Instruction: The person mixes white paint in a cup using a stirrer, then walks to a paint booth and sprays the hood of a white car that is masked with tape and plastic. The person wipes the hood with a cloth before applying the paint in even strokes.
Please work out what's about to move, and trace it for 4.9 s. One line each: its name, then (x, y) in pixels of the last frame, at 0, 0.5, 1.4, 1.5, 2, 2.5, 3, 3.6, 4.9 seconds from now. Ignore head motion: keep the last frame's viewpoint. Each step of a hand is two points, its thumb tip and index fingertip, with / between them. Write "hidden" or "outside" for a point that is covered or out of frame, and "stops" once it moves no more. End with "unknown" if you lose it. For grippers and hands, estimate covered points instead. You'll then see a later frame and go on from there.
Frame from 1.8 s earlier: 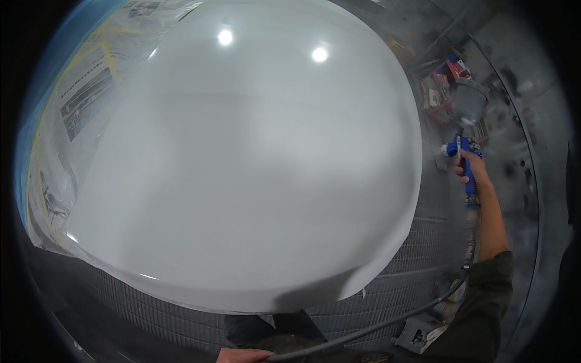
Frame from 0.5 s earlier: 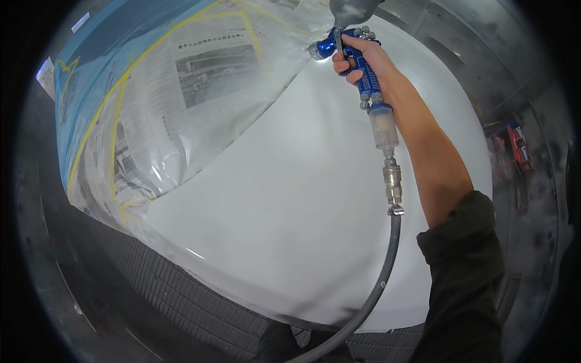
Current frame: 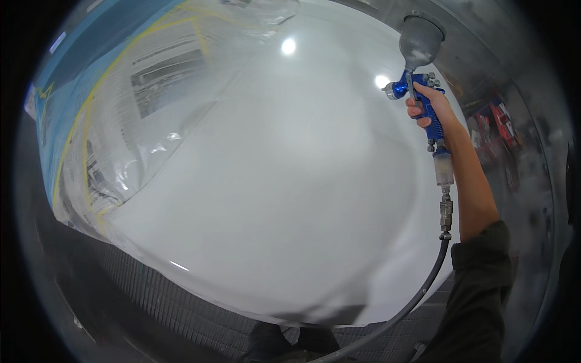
blue spray gun with gray cup: (419, 84) (493, 157) (443, 92) (424, 76) (300, 13) (369, 32) (461, 99) (497, 159) (495, 247)
gray air hose: (410, 306) (465, 294) (433, 277) (416, 278) (291, 235) (371, 231) (456, 254) (468, 266) (455, 315)
left hand: outside outside outside outside outside outside outside (375, 360)/(373, 355) (394, 343)/(392, 340)
right hand: (413, 80)/(415, 97) (490, 154)/(487, 162) (438, 86)/(437, 101) (417, 71)/(417, 85) (290, 9)/(291, 20) (360, 28)/(362, 39) (458, 94)/(456, 104) (494, 153)/(491, 161) (490, 258)/(487, 255)

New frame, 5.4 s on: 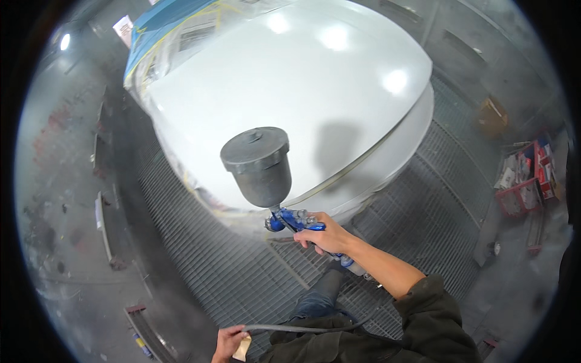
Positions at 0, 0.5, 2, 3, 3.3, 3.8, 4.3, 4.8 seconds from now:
blue spray gun with gray cup: (290, 219) (407, 108) (436, 90) (439, 83) (457, 58) (450, 18) outside outside
gray air hose: (318, 329) (413, 240) (470, 177) (473, 166) (475, 125) (468, 85) (448, 55) (419, 16)
small beige wiping cloth: (242, 348) (328, 305) (441, 263) (462, 239) (484, 194) (480, 160) (470, 104) (457, 67)
left hand: (247, 333)/(249, 330) (331, 288)/(333, 289) (436, 259)/(432, 256) (454, 227)/(451, 229) (474, 182)/(471, 183) (473, 150)/(469, 154) (475, 113)/(475, 117) (452, 68)/(452, 68)
right hand: (297, 235)/(292, 226) (412, 121)/(413, 125) (444, 102)/(433, 88) (446, 92)/(443, 93) (459, 66)/(455, 62) (459, 24)/(450, 24) outside outside

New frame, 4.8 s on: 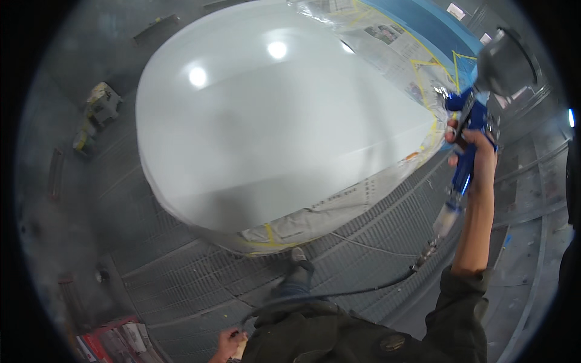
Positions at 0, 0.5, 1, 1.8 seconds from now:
blue spray gun with gray cup: (472, 111) (416, 3) outside (193, 28)
gray air hose: (331, 295) (389, 188) (335, 102) (250, 99)
left hand: (240, 336)/(242, 338) (301, 306)/(299, 306) (335, 289)/(338, 292) (333, 309)/(316, 315)
right hand: (465, 128)/(455, 116) (418, 9)/(409, 10) outside (193, 35)/(195, 38)

